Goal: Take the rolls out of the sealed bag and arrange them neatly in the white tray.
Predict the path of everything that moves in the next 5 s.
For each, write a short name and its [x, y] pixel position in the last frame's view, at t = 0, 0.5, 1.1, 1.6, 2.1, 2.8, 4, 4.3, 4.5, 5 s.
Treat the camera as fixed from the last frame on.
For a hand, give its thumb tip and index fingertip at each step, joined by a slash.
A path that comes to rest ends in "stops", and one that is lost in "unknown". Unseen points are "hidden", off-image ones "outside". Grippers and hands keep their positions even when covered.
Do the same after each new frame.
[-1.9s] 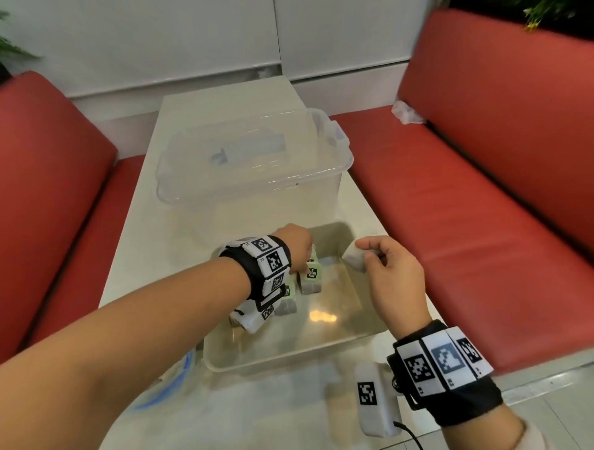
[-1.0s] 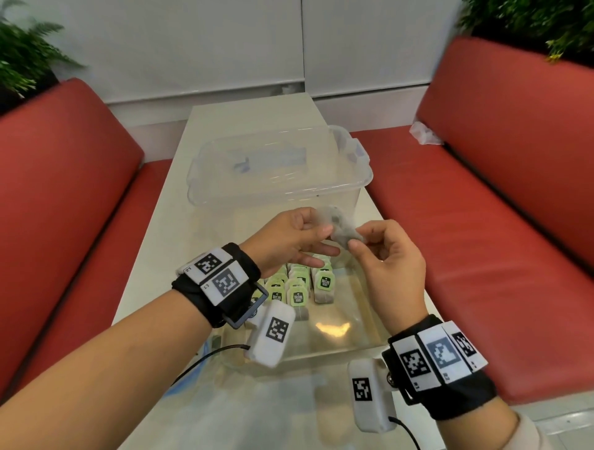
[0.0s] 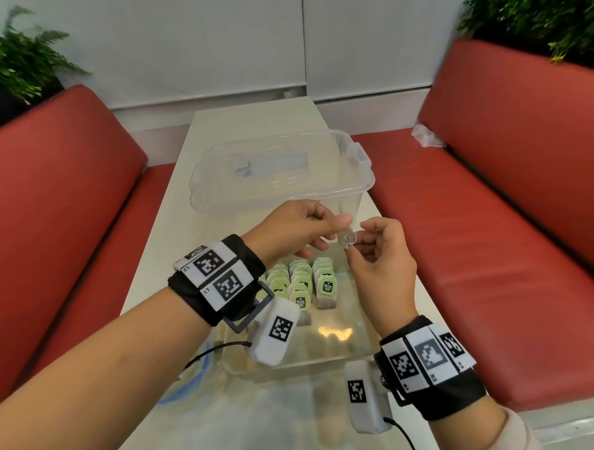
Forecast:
white roll with green label: [347, 238] [341, 220] [338, 212] [343, 249] [334, 289] [327, 299] [323, 291] stops
clear bag with blue zip seal: [186, 379] [186, 379] [186, 379] [186, 379] [186, 379] [186, 379] [149, 375] [173, 354] [178, 351] [156, 357]
left hand: [348, 214]/[338, 219] [335, 238]/[343, 232] [337, 224]/[341, 223] [339, 266]/[339, 245] [333, 281]/[338, 275] [332, 283]/[333, 280] [162, 329]/[176, 326] [175, 345]/[197, 326] [188, 334]/[194, 329] [152, 317]/[158, 323]
right hand: [346, 245]/[360, 227] [342, 241]/[351, 229] [328, 245]/[328, 246] [349, 240]/[350, 246] [360, 296]/[375, 258] [358, 293]/[376, 254] [170, 390]/[158, 371] [170, 409]/[170, 375] [170, 410]/[171, 377] [156, 388]/[161, 359]

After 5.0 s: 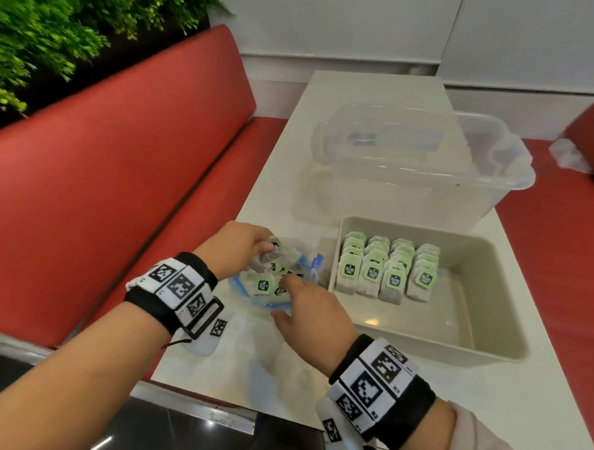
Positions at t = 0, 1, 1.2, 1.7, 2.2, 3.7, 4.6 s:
clear bag with blue zip seal: [277, 276] [304, 290] stops
white roll with green label: [272, 248] [345, 231] [375, 230] [412, 223] [458, 227] [471, 262] [471, 262]
white roll with green label: hidden [388, 254] [380, 266] [405, 261] [506, 278] [526, 294] [518, 237]
left hand: [271, 242]/[272, 250] [341, 221]/[352, 225] [364, 221]/[380, 228] [407, 191]/[414, 213] [460, 216]/[464, 215] [463, 254]/[486, 220] [494, 237]/[497, 231]
right hand: [272, 301]/[276, 279] [368, 260]/[378, 231] [360, 275]/[373, 220] [384, 267]/[410, 217] [478, 284]/[510, 246] [497, 297]/[525, 268] [507, 269]/[532, 248]

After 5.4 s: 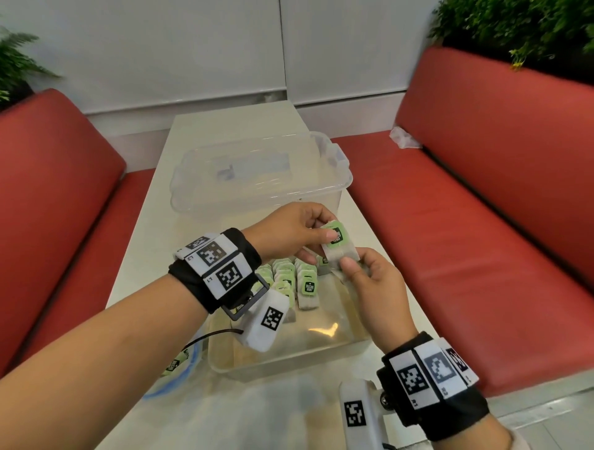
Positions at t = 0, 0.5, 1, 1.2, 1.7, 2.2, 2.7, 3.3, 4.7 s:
white roll with green label: [339, 243] [330, 252] [334, 266] [332, 266] stops
white roll with green label: [357, 269] [382, 266] [380, 265] [380, 265] [379, 265] [370, 254] [352, 255] stops
left hand: [336, 235]/[338, 230] [334, 241]/[332, 242] [327, 253]/[329, 255] [324, 251]/[325, 251] [320, 249]/[329, 228] [365, 242]/[362, 242] [361, 236]/[367, 235] [352, 243]/[354, 248] [350, 243]/[350, 249]
right hand: [339, 257]/[334, 257] [378, 265]/[371, 252] [377, 266]/[373, 251] [375, 265]/[371, 251] [379, 269]/[372, 249] [360, 259]/[372, 227] [358, 264]/[372, 238] [360, 255]/[359, 256] [363, 260]/[363, 263]

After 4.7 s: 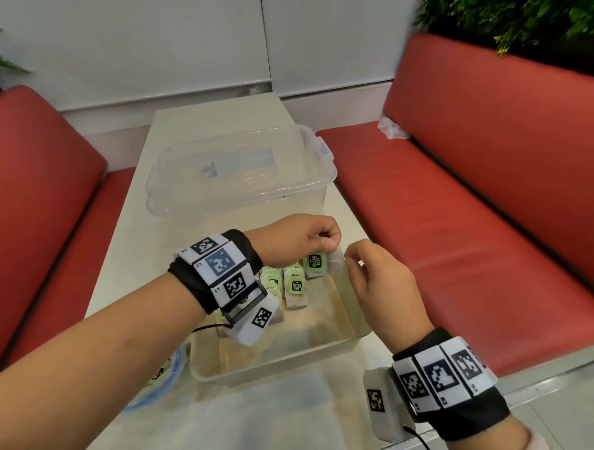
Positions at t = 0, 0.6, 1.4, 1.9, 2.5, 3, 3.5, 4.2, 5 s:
clear bag with blue zip seal: [158, 380] [158, 380] [158, 380] [158, 380] [158, 380] [144, 360] [149, 353] [146, 377] [146, 377]
white roll with green label: [335, 257] [339, 246] [316, 273] stops
white roll with green label: hidden hidden hidden hidden hidden hidden hidden [89, 350] [152, 292]
white roll with green label: hidden hidden hidden hidden hidden hidden hidden [103, 328] [209, 286]
left hand: [334, 242]/[334, 247] [335, 245]/[339, 241] [316, 267]/[316, 256] [308, 243]/[314, 233] [117, 309]/[126, 303] [96, 387]/[129, 336] [108, 381]/[131, 341] [88, 345]/[98, 333] [158, 279]/[161, 281]
right hand: [348, 259]/[348, 261] [350, 260]/[362, 242] [336, 294]/[348, 264] [334, 295]/[346, 264] [170, 354]/[155, 342] [133, 375]/[138, 369] [122, 371]/[124, 369] [107, 321]/[105, 320] [229, 270]/[206, 274]

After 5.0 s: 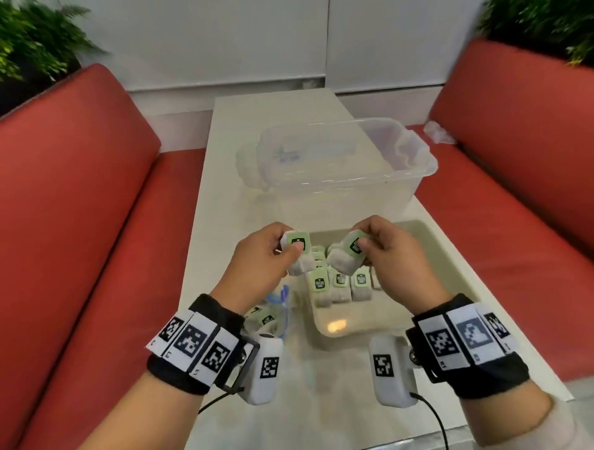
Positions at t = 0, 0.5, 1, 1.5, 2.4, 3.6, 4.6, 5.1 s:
clear bag with blue zip seal: [267, 315] [267, 315] [267, 315] [267, 315] [267, 315] hidden [247, 316] [261, 309]
white roll with green label: [298, 251] [419, 227] [410, 261] [410, 260] hidden hidden hidden hidden
white roll with green label: [349, 251] [471, 251] [471, 256] [460, 253] [409, 268] [413, 271] [396, 268] [396, 268]
left hand: [301, 241]/[303, 244] [419, 221]/[417, 217] [410, 253]/[406, 251] [400, 247]/[402, 237] [414, 260]/[414, 258] [415, 261]/[420, 264] [211, 328]/[238, 290] [216, 326]/[241, 303]
right hand: [363, 240]/[354, 239] [486, 244]/[474, 243] [485, 249]/[476, 247] [471, 244]/[459, 243] [450, 266]/[444, 249] [450, 259]/[445, 244] [250, 324]/[248, 325] [231, 318]/[232, 315]

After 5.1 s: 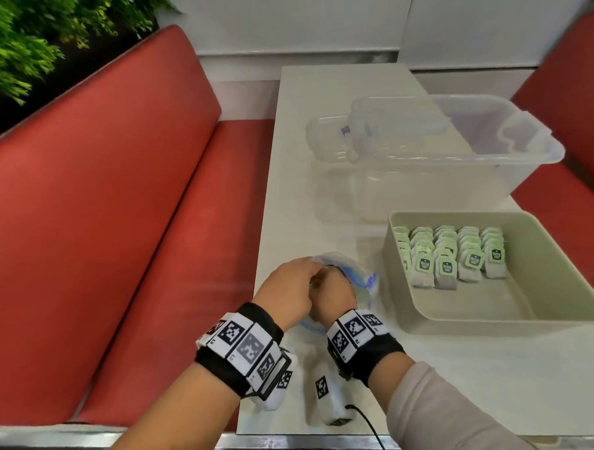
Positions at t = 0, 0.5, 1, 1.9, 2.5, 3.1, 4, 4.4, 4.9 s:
clear bag with blue zip seal: [340, 281] [322, 291] [332, 310] stops
white roll with green label: hidden [311, 271] [351, 239] [528, 253] [506, 265] stops
white roll with green label: hidden [334, 275] [379, 244] outside outside outside [580, 249] [587, 250] [586, 249]
left hand: [303, 290]/[325, 272] [319, 291]/[317, 270] [359, 233]/[343, 250] [525, 250]/[515, 249] [511, 262]/[493, 245] [501, 276]/[499, 282] [488, 262]/[488, 258] [479, 263]/[480, 258] [491, 287]/[491, 292]
right hand: [312, 285]/[310, 283] [337, 262]/[335, 260] [378, 237]/[386, 230] outside outside outside [578, 244]/[581, 238] [583, 243]/[591, 239] [582, 243]/[591, 238]

